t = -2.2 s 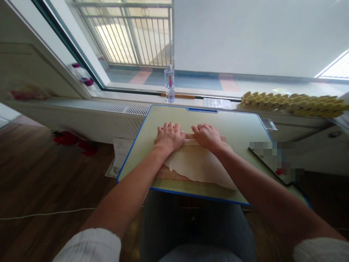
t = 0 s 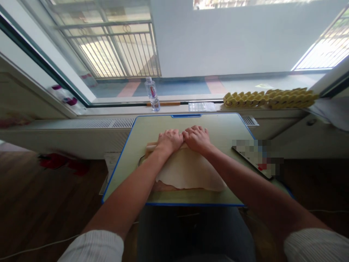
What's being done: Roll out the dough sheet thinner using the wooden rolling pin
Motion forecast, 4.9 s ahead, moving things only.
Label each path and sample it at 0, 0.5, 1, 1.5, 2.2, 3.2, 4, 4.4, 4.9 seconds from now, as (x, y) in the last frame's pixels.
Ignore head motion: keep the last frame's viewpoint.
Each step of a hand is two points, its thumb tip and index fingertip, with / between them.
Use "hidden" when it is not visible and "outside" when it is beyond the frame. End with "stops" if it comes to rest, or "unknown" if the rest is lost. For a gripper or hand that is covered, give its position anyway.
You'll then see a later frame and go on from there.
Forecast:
wooden rolling pin: (178, 147) (178, 146) (179, 154) (192, 149) (189, 143) (197, 168) (208, 139) (204, 134) (204, 126)
pale dough sheet: (187, 167) (186, 167) (182, 166) (187, 166) (188, 165) (187, 161) (187, 163) (186, 164) (188, 159)
left hand: (182, 134)/(178, 136) (180, 132)/(178, 135) (169, 161)/(168, 156) (191, 150)/(185, 141) (185, 134)/(184, 131) (188, 173)/(189, 166) (156, 156)/(154, 152) (155, 156)/(154, 154) (156, 157)/(155, 159)
right hand: (184, 133)/(185, 135) (185, 131)/(186, 132) (191, 155)/(191, 151) (204, 145)/(205, 137) (196, 130)/(197, 128) (208, 173)/(206, 164) (213, 152)/(216, 150) (212, 149)/(213, 145) (211, 140)/(212, 135)

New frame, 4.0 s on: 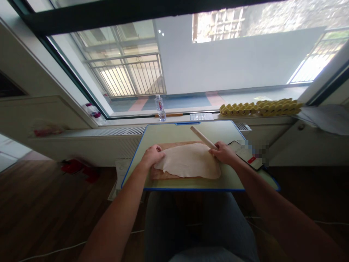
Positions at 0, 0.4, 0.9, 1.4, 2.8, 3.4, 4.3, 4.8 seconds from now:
wooden rolling pin: (205, 140) (202, 136) (202, 130) (202, 128) (184, 156) (184, 155) (187, 157) (188, 159)
pale dough sheet: (188, 160) (187, 160) (189, 156) (188, 153) (185, 156) (185, 159) (186, 161) (186, 158)
left hand: (163, 154)/(161, 152) (162, 154)/(161, 153) (163, 154)/(162, 156) (160, 151)/(161, 152) (176, 148)/(175, 148) (178, 147)/(176, 148) (182, 148)/(183, 140) (181, 152)/(182, 144)
right hand: (210, 150)/(212, 149) (208, 148)/(209, 145) (208, 141)/(208, 137) (207, 138)/(207, 134) (195, 156)/(191, 152) (188, 144)/(190, 143) (187, 142)/(192, 136) (188, 148)/(193, 139)

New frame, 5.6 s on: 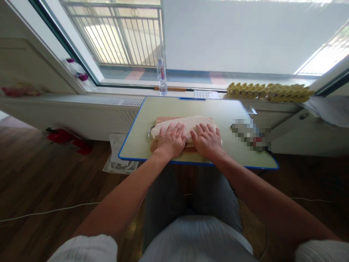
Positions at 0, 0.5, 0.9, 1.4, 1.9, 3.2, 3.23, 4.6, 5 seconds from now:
wooden rolling pin: (189, 144) (188, 146) (190, 145) (195, 135) (193, 127) (194, 129) (195, 130) (167, 126) (165, 124)
left hand: (185, 134)/(185, 125) (185, 147)/(184, 135) (181, 148)/(181, 142) (192, 133)/(189, 125) (190, 119)/(188, 115) (192, 123)/(190, 118) (192, 125)/(190, 119) (162, 121)/(160, 117) (160, 114)/(159, 113)
right hand: (192, 131)/(197, 125) (191, 144)/(197, 133) (200, 149)/(199, 143) (202, 125)/(204, 119) (197, 114)/(201, 108) (199, 119)/(203, 113) (200, 121)/(203, 115) (169, 116)/(172, 111) (167, 109)/(170, 107)

